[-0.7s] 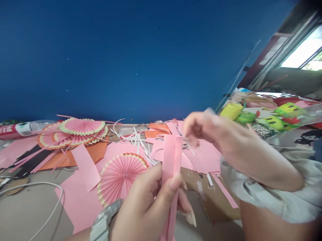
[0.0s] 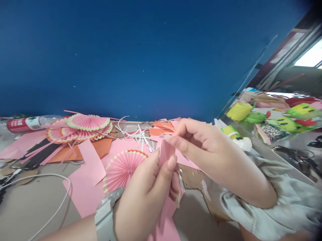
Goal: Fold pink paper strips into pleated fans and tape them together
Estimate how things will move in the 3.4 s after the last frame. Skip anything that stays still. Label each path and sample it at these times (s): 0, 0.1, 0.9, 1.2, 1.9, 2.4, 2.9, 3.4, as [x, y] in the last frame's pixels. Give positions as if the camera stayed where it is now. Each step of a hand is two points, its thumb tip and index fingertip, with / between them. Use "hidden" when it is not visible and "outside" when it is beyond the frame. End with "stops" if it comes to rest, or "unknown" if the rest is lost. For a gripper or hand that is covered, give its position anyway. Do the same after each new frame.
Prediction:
folded pink paper strip: [165, 179] [165, 178] [156, 175] [155, 180] [147, 147] [175, 156] [167, 119] [171, 136]
left hand: [175, 158]/[178, 180] [175, 156]/[177, 179] [171, 151]/[175, 161] [171, 149]/[174, 158] [134, 132]/[143, 122] [158, 142]/[162, 139] [162, 142]/[169, 160] [166, 151]/[173, 169]
right hand: [170, 138]/[178, 149] [169, 136]/[180, 148] [174, 123]/[173, 146] [163, 140]/[170, 152] [154, 143]/[150, 138] [189, 149]/[176, 157] [178, 137]/[182, 141] [175, 148]/[183, 159]

